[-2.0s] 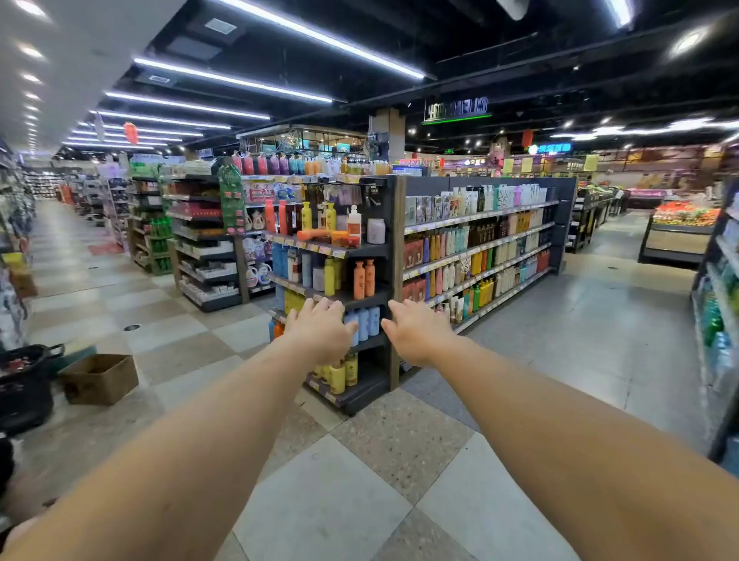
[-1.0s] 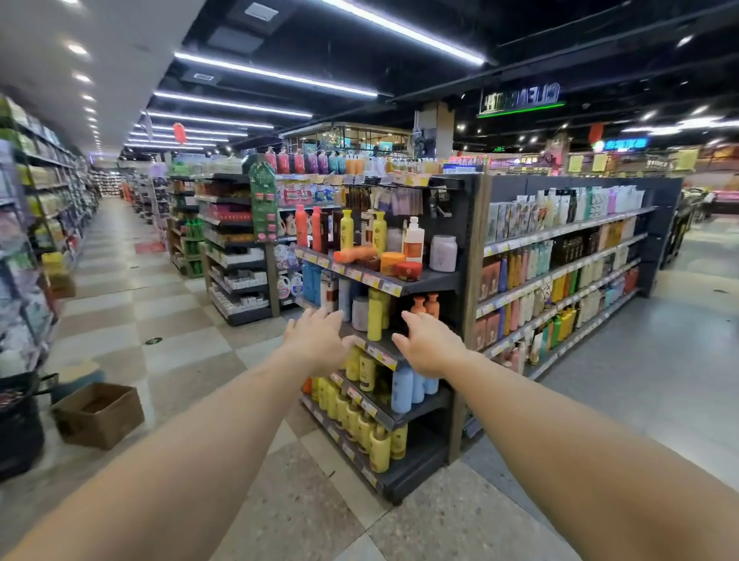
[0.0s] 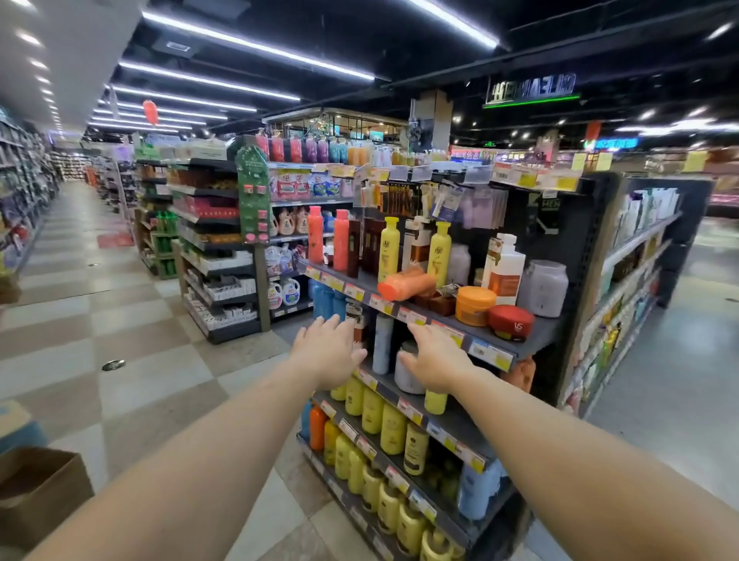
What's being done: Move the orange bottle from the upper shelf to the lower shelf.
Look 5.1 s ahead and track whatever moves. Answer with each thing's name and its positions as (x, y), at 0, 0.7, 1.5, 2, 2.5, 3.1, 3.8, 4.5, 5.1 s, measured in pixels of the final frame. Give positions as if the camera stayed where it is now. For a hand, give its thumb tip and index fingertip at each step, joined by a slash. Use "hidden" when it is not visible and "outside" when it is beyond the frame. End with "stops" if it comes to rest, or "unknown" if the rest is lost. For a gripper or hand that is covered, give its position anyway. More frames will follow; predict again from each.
orange bottle: (410, 286) (410, 286) (407, 291) (400, 282) (413, 266) (403, 251) (419, 404) (471, 397) (480, 403)
left hand: (365, 346)/(351, 318) (364, 290)/(355, 267) (389, 291)/(400, 274) (386, 284)/(397, 264) (386, 278)/(393, 264) (389, 267)/(397, 245) (406, 414)/(424, 389) (449, 398)/(470, 377) (462, 413)/(482, 383)
right hand: (398, 348)/(409, 319) (393, 293)/(406, 267) (395, 301)/(408, 272) (383, 282)/(401, 262) (400, 247)/(413, 250) (381, 247)/(397, 237) (405, 399)/(425, 387) (457, 398)/(482, 384) (474, 413)/(493, 394)

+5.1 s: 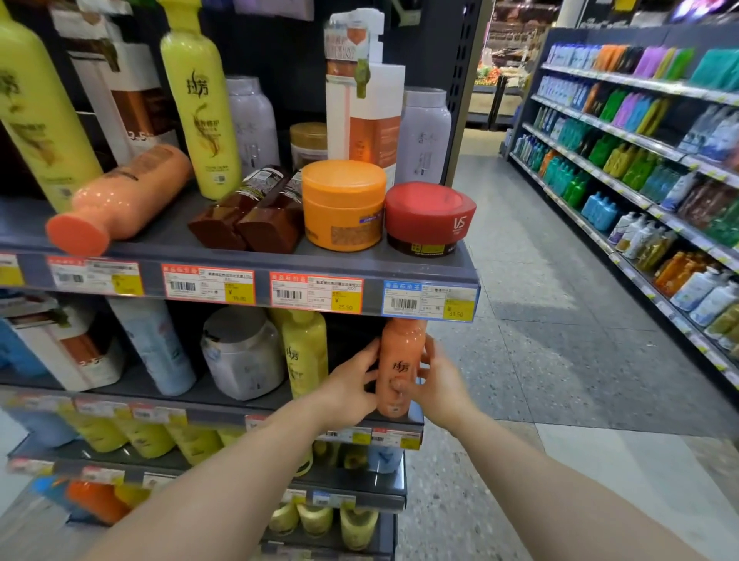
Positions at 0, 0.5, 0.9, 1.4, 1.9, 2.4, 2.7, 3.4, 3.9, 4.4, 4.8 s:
orange bottle: (125, 197) (125, 197) (125, 197) (126, 193) (74, 124) (73, 105) (8, 141) (329, 384) (361, 361) (364, 352) (363, 360)
left hand: (386, 403)/(388, 334) (348, 412)/(347, 351) (109, 325)/(113, 274) (84, 263)/(87, 218) outside (15, 155)/(39, 94) outside (339, 425)/(322, 389) (372, 391)/(339, 354) (371, 375)/(342, 346) (312, 395)/(281, 375)
right hand: (395, 386)/(407, 340) (395, 420)/(409, 362) (178, 357)/(170, 290) (117, 251)/(111, 184) (44, 188)/(63, 91) outside/(14, 57) outside (329, 439)/(354, 380) (377, 399)/(395, 374) (391, 400)/(407, 366) (388, 399)/(407, 370)

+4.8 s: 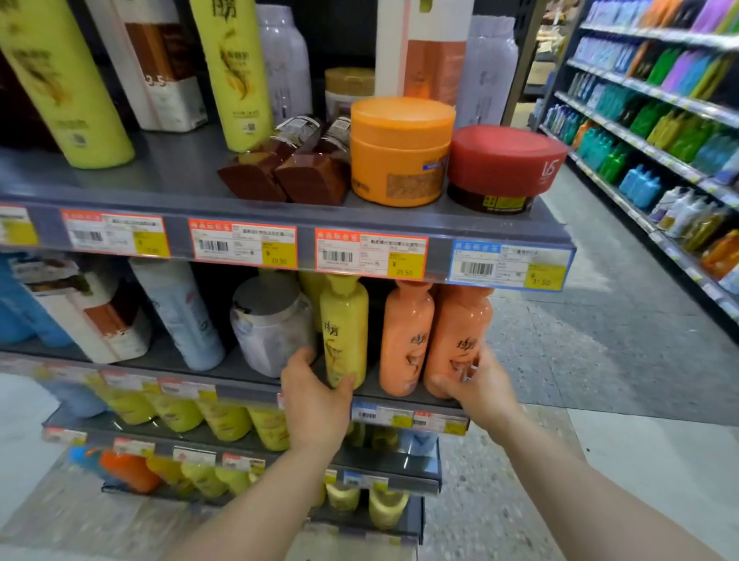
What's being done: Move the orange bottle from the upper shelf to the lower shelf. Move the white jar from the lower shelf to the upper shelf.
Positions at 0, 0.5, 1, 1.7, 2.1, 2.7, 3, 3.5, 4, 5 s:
orange bottle: (458, 339) (454, 339) (453, 338) (453, 338) (454, 337) (417, 349) stops
white jar: (273, 325) (273, 325) (273, 325) (273, 325) (273, 325) (273, 325) (273, 325) (260, 330) (193, 360) (107, 61)
left hand: (350, 374)/(316, 351) (369, 364)/(330, 346) (357, 369)/(327, 346) (416, 383)/(376, 366) (404, 376)/(377, 367) (320, 394)/(286, 368) (255, 381)/(215, 327) (264, 373)/(245, 315) (181, 427)/(170, 324) (96, 67)/outside
right hand: (432, 380)/(452, 349) (429, 379)/(449, 350) (426, 385)/(463, 353) (423, 388)/(451, 358) (427, 383)/(450, 367) (349, 405)/(378, 360) (263, 364)/(296, 312) (216, 312)/(266, 285) (122, 386)/(222, 293) outside

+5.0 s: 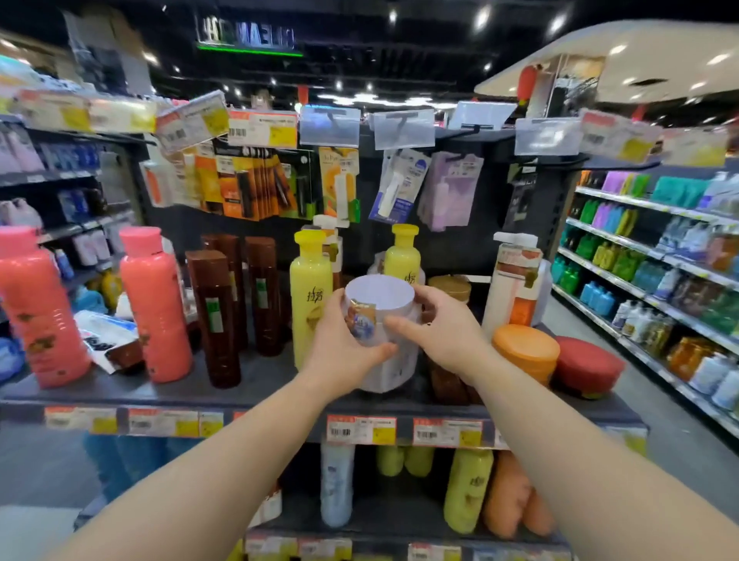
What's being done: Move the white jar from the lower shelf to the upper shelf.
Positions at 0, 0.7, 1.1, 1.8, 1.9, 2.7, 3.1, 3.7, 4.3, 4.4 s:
yellow bottle: (402, 257) (402, 257) (402, 257) (403, 273) (402, 275) (462, 267) (466, 414) (414, 494) (414, 474) (414, 475)
left hand: (400, 348)/(351, 290) (372, 372)/(338, 304) (334, 359)/(303, 305) (363, 349)/(318, 302) (363, 349)/(314, 304) (329, 341)/(287, 307) (337, 372)/(298, 336) (374, 540)/(347, 482) (400, 523)/(378, 465) (397, 522)/(376, 466)
right hand: (385, 317)/(404, 279) (390, 346)/(418, 286) (378, 351)/(406, 281) (399, 290)/(417, 261) (392, 286)/(410, 261) (446, 269)/(478, 241) (457, 435)/(461, 361) (400, 516)/(420, 467) (406, 475)/(427, 441) (405, 473)/(428, 439)

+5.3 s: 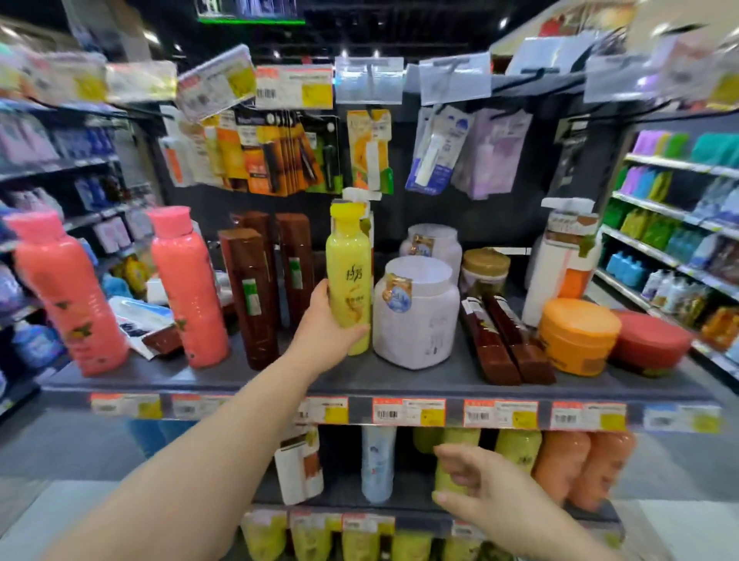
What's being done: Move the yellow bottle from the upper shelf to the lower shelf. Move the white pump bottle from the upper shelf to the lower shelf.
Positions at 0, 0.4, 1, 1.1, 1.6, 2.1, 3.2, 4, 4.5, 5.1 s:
yellow bottle: (349, 278) (334, 276) (410, 503) (415, 495) (413, 456) (421, 451) (424, 452) stops
left hand: (368, 323)/(333, 278) (353, 318)/(324, 282) outside/(398, 500) (422, 546)/(402, 492) (426, 488)/(412, 457) (435, 490)/(422, 464) (434, 491)/(404, 461) (394, 470)/(384, 425) (486, 353)/(466, 298) (581, 274)/(555, 244)
right hand: (429, 497)/(429, 450) (419, 475)/(414, 430) (407, 528)/(401, 453) (424, 521)/(418, 452) (456, 477)/(480, 424) (444, 474)/(462, 458) (458, 491)/(469, 482) (404, 463)/(412, 430) (499, 360)/(506, 329) (576, 276)/(592, 230)

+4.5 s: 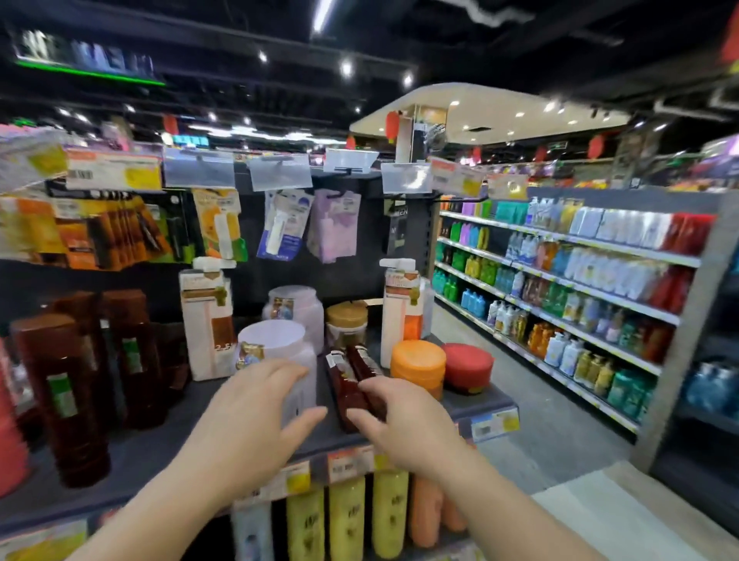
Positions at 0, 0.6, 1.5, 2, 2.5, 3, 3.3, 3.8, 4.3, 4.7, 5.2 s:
white jar: (275, 353) (275, 353) (275, 353) (275, 353) (272, 380) (301, 360) (297, 363) stops
white and orange pump bottle: (402, 308) (401, 305) (363, 324) (165, 356) (186, 365) (189, 364) (193, 360) (208, 342) (206, 334) stops
left hand: (328, 406)/(311, 356) (414, 319)/(393, 295) (379, 327)/(338, 296) (180, 365)/(137, 328) (209, 389)/(155, 342) (220, 392)/(156, 344) (225, 389)/(161, 340) (238, 369)/(184, 327) (235, 366)/(177, 324) (248, 372)/(212, 333) (391, 325)/(372, 293)
right hand: (346, 408)/(353, 378) (413, 320)/(421, 281) (371, 331)/(364, 285) (158, 367)/(187, 308) (248, 389)/(239, 315) (289, 367)/(274, 303) (254, 364)/(253, 296) (208, 329)/(215, 294) (210, 324)/(217, 287) (248, 343)/(259, 294) (393, 325)/(402, 286)

